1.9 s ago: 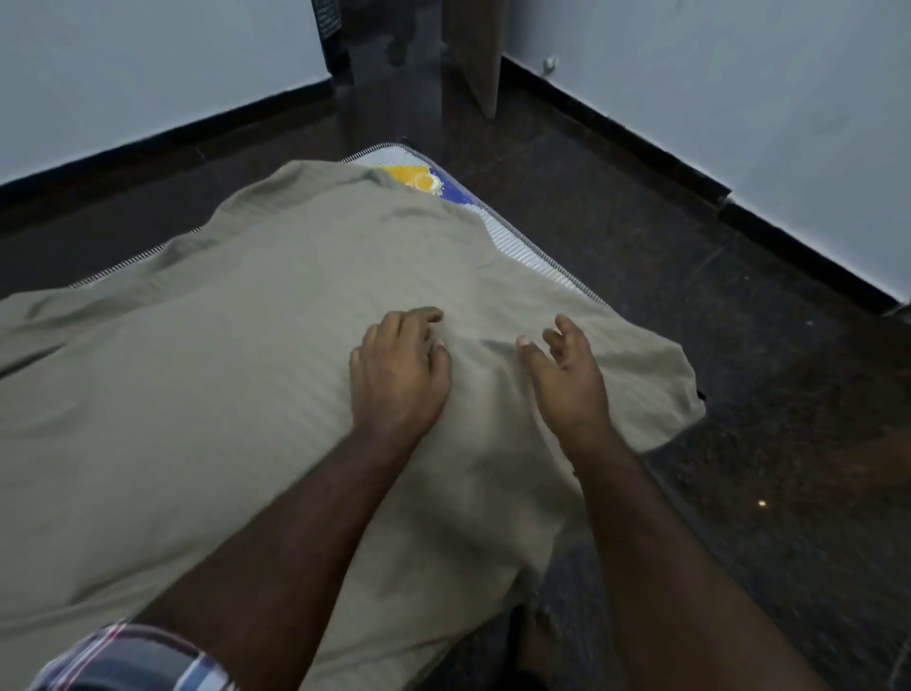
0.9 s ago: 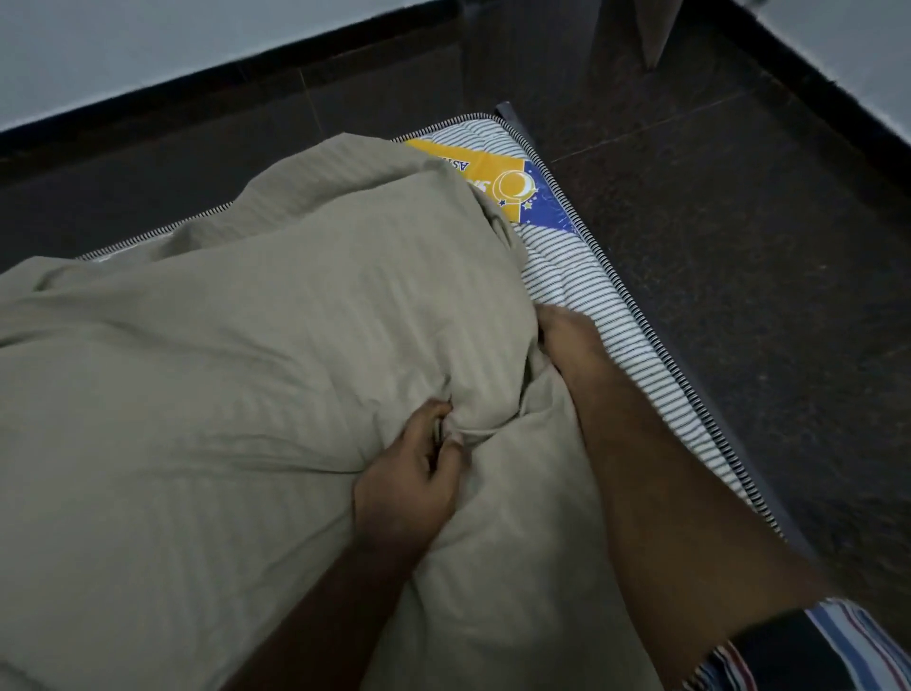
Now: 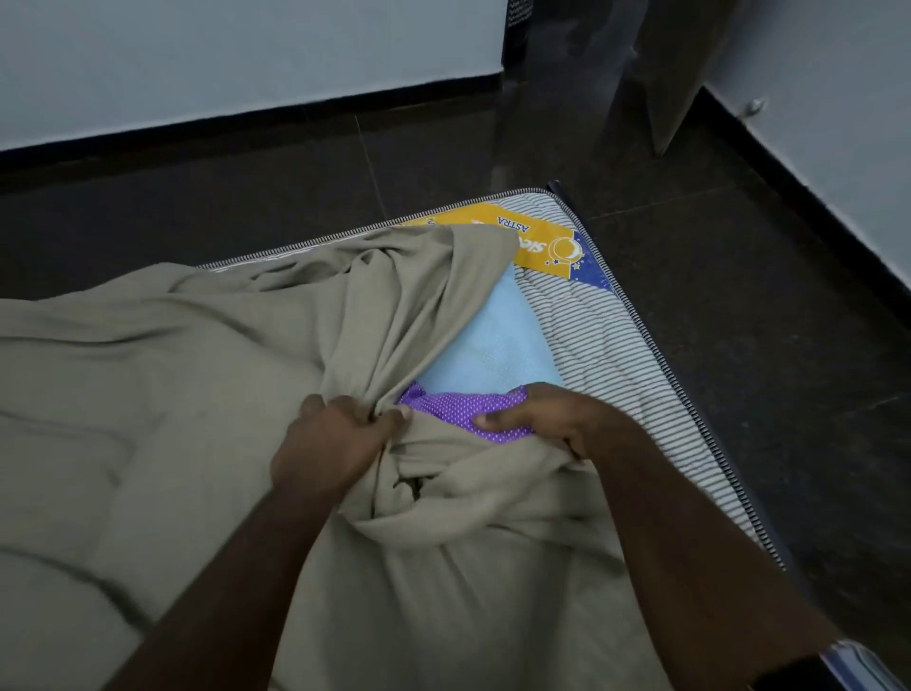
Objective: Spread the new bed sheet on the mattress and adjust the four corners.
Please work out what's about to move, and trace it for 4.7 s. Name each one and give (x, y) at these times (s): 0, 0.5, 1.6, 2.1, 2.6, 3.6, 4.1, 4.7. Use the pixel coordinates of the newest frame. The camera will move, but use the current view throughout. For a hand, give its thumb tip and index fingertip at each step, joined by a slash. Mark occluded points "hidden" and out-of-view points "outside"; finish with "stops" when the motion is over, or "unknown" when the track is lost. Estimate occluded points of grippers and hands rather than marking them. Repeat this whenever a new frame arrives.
khaki bed sheet: (228, 427) (107, 467) (406, 572) (406, 572) (406, 572) (406, 572) (458, 586) (339, 676)
purple dotted pillow: (458, 410) (482, 361) (525, 320) (603, 27) (264, 25) (205, 501) (210, 506) (210, 506)
light blue pillow: (495, 346) (495, 346) (495, 346) (495, 346) (495, 346) (495, 346) (506, 315) (223, 269)
left hand: (399, 412)/(365, 432) (329, 483)/(309, 492) (520, 75)/(525, 85) outside outside (372, 425)/(363, 399) (480, 462)/(473, 455) (252, 344)/(299, 361)
right hand: (473, 427)/(489, 421) (576, 296)/(591, 287) (614, 525)/(623, 454) (822, 140)/(895, 80) unknown

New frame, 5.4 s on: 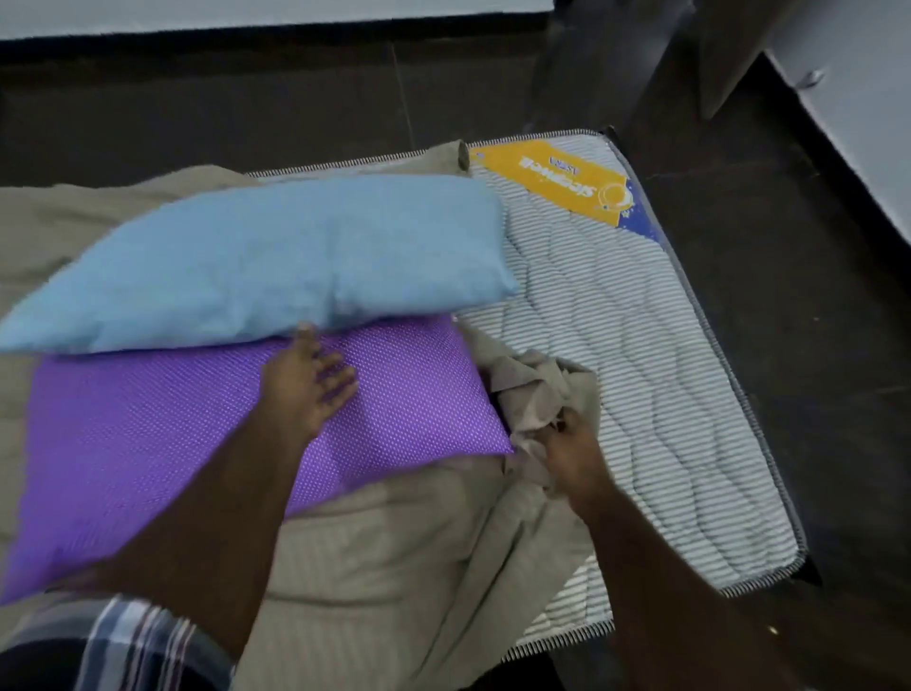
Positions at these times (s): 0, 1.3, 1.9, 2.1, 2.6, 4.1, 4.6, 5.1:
khaki bed sheet: (399, 570) (536, 589) (634, 621) (657, 608) (697, 587) (548, 509) outside outside
light blue pillow: (285, 264) (285, 264) (285, 264) (285, 264) (285, 264) (285, 264) (314, 245) (101, 290)
left hand: (311, 324)/(334, 343) outside/(663, 672) (636, 519)/(626, 487) (656, 509)/(653, 495) (727, 446)/(724, 444) (534, 349)/(533, 327) (309, 236)/(349, 266) outside/(5, 339)
right hand: (530, 428)/(536, 418) (726, 596)/(717, 592) outside (813, 624)/(822, 596) (754, 498)/(758, 516) (628, 422)/(627, 408) (461, 247)/(450, 255) (193, 321)/(200, 297)

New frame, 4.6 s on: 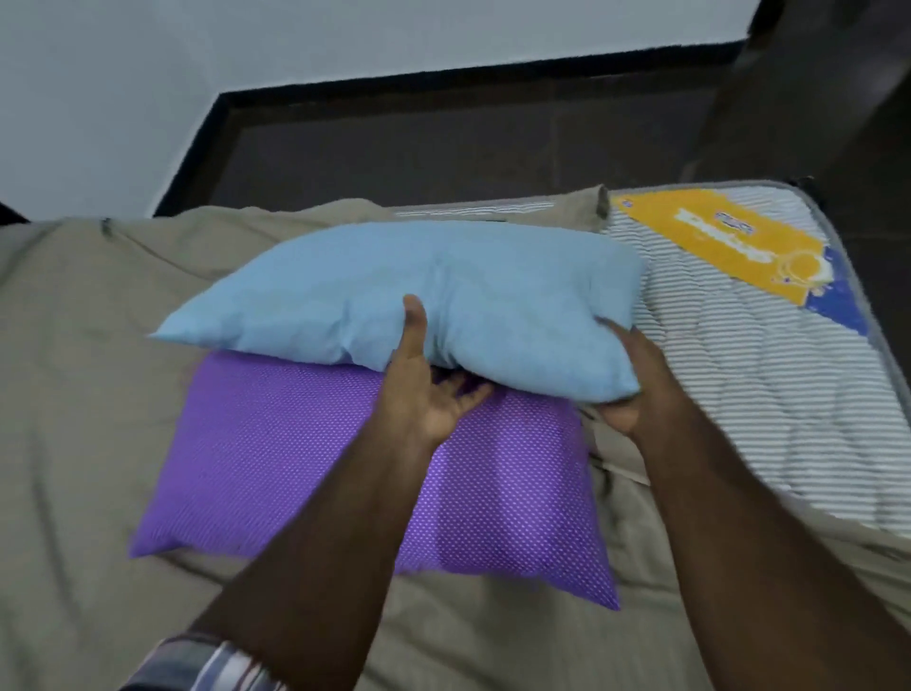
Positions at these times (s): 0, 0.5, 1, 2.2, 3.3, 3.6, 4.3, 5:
khaki bed sheet: (455, 627) (455, 627) (455, 627) (455, 627) (687, 507) outside (806, 491) outside
purple dotted pillow: (349, 463) (349, 463) (349, 463) (136, 344) (419, 414) hidden hidden hidden
light blue pillow: (427, 299) (200, 316) (18, 380) (18, 380) hidden hidden hidden hidden
left hand: (421, 295)/(458, 323) (150, 362)/(155, 352) (155, 472)/(177, 533) (242, 430)/(241, 397) (612, 363)/(610, 359) outside outside outside
right hand: (587, 324)/(572, 328) (298, 362)/(314, 335) (388, 390)/(422, 377) (366, 559)/(380, 548) (753, 473)/(743, 474) outside outside outside

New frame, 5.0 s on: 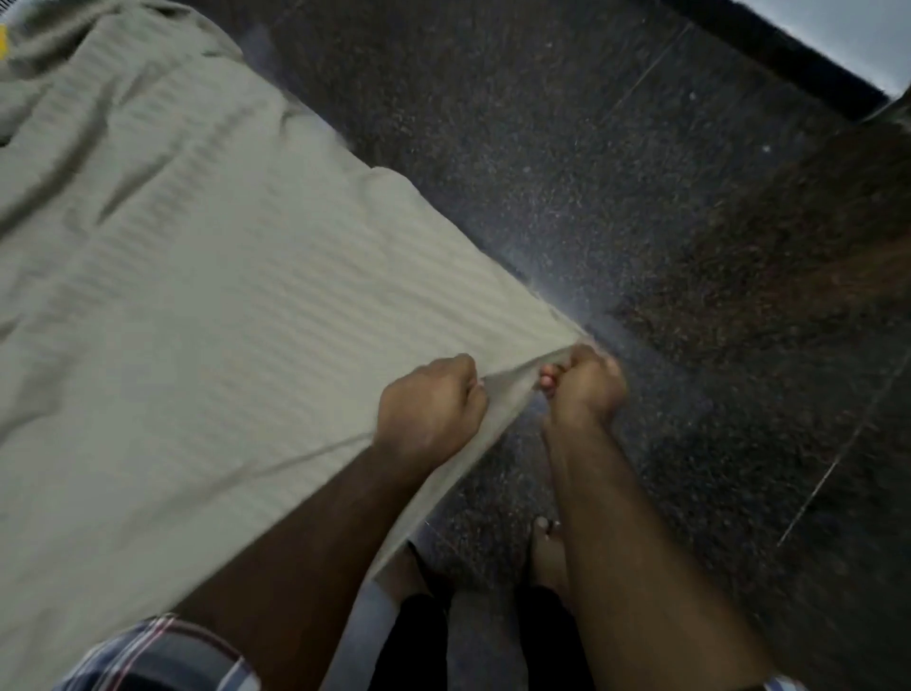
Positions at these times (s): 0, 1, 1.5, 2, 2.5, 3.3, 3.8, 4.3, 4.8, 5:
khaki bed sheet: (214, 342) (236, 342) (243, 324) (291, 318) (291, 315) (273, 320) (298, 310) (299, 308) (316, 307) (321, 309)
striped mattress: (6, 36) (6, 36) (158, 26) (339, 313) (339, 315) (315, 320) (352, 308) (344, 303) (371, 308) (388, 309)
left hand: (480, 378)/(461, 383) (471, 393)/(484, 406) (457, 345)/(494, 369) (455, 368)/(468, 375) (460, 370)/(479, 384) (438, 374)/(476, 397) (432, 386)/(440, 398) (438, 382)/(450, 398) (461, 337)/(504, 351) (465, 346)/(484, 360)
right hand: (576, 351)/(572, 353) (521, 366)/(514, 367) (532, 368)/(522, 359) (530, 337)/(500, 333) (503, 376)/(506, 381) (538, 378)/(533, 371) (506, 332)/(473, 332) (495, 385)/(484, 389) (515, 365)/(519, 368) (501, 350)/(486, 360)

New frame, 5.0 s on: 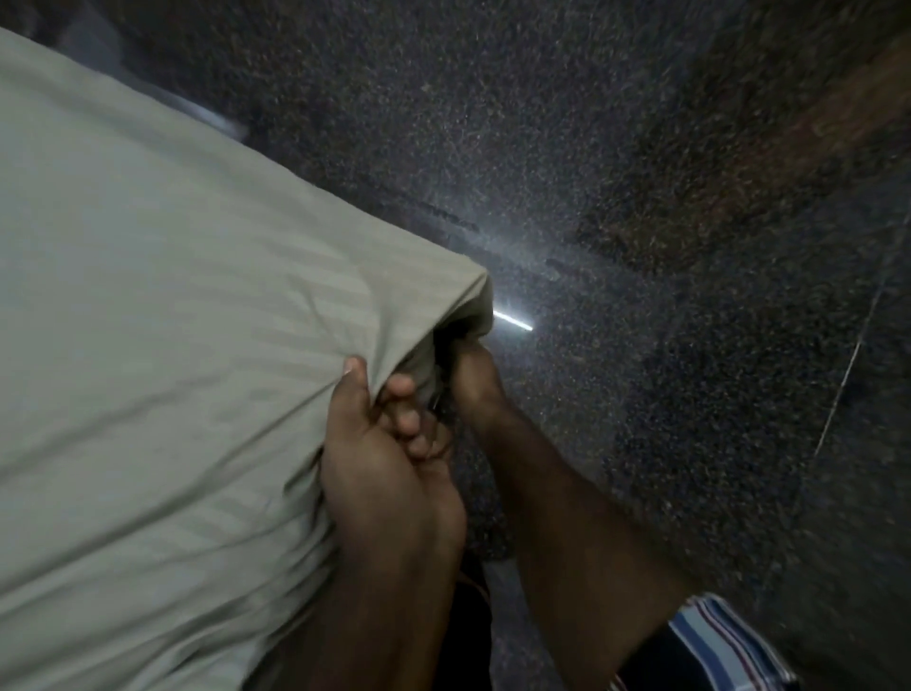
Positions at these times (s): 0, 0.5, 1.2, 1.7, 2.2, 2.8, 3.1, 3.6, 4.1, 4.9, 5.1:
khaki bed sheet: (185, 342) (175, 348) (2, 421) outside outside outside outside outside outside outside outside
striped mattress: (185, 342) (168, 330) outside outside outside outside outside hidden hidden hidden hidden
left hand: (357, 360)/(394, 374) (367, 370)/(402, 392) (375, 313)/(390, 314) (89, 208)/(41, 192) outside outside outside outside outside outside outside
right hand: (441, 331)/(428, 348) (443, 330)/(414, 364) (457, 304)/(459, 289) (117, 194)/(99, 121) outside outside outside outside outside outside outside

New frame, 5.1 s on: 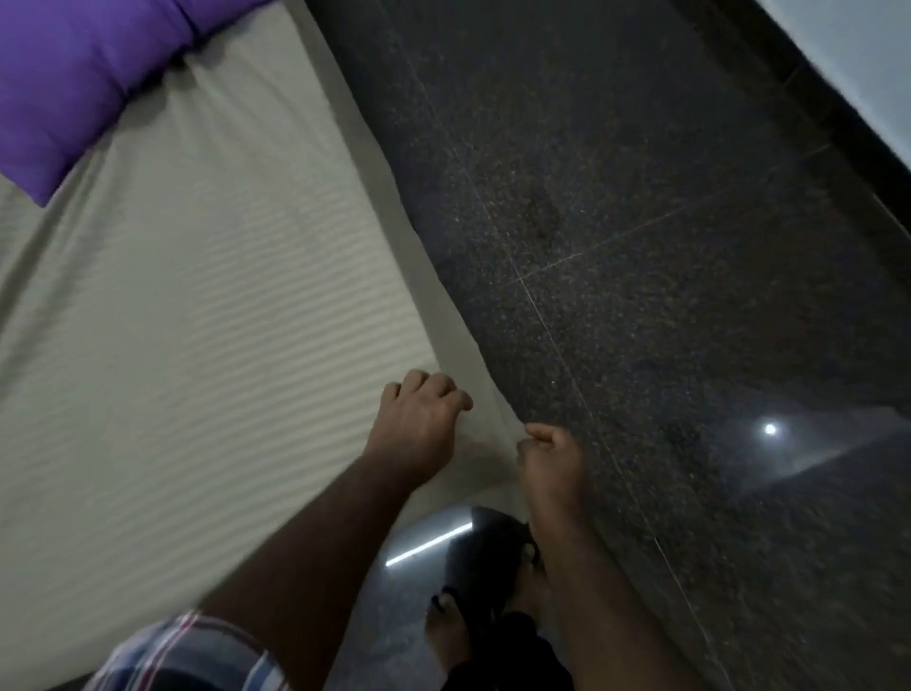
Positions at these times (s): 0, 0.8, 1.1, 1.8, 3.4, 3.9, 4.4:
khaki bed sheet: (214, 328) (238, 360) (246, 387) (232, 395) (264, 275) (251, 270) (211, 260)
striped mattress: hidden hidden hidden hidden (270, 272) (251, 270) (211, 259)
left hand: (444, 417)/(465, 402) (463, 488)/(487, 515) (471, 502)/(486, 515) (460, 488)/(435, 492) (430, 379)/(436, 389) (418, 384)/(434, 390) (417, 340)/(430, 323)
right hand: (521, 443)/(521, 431) (487, 499)/(489, 482) (504, 484)/(504, 490) (474, 461)/(479, 455) (462, 389)/(471, 402) unknown

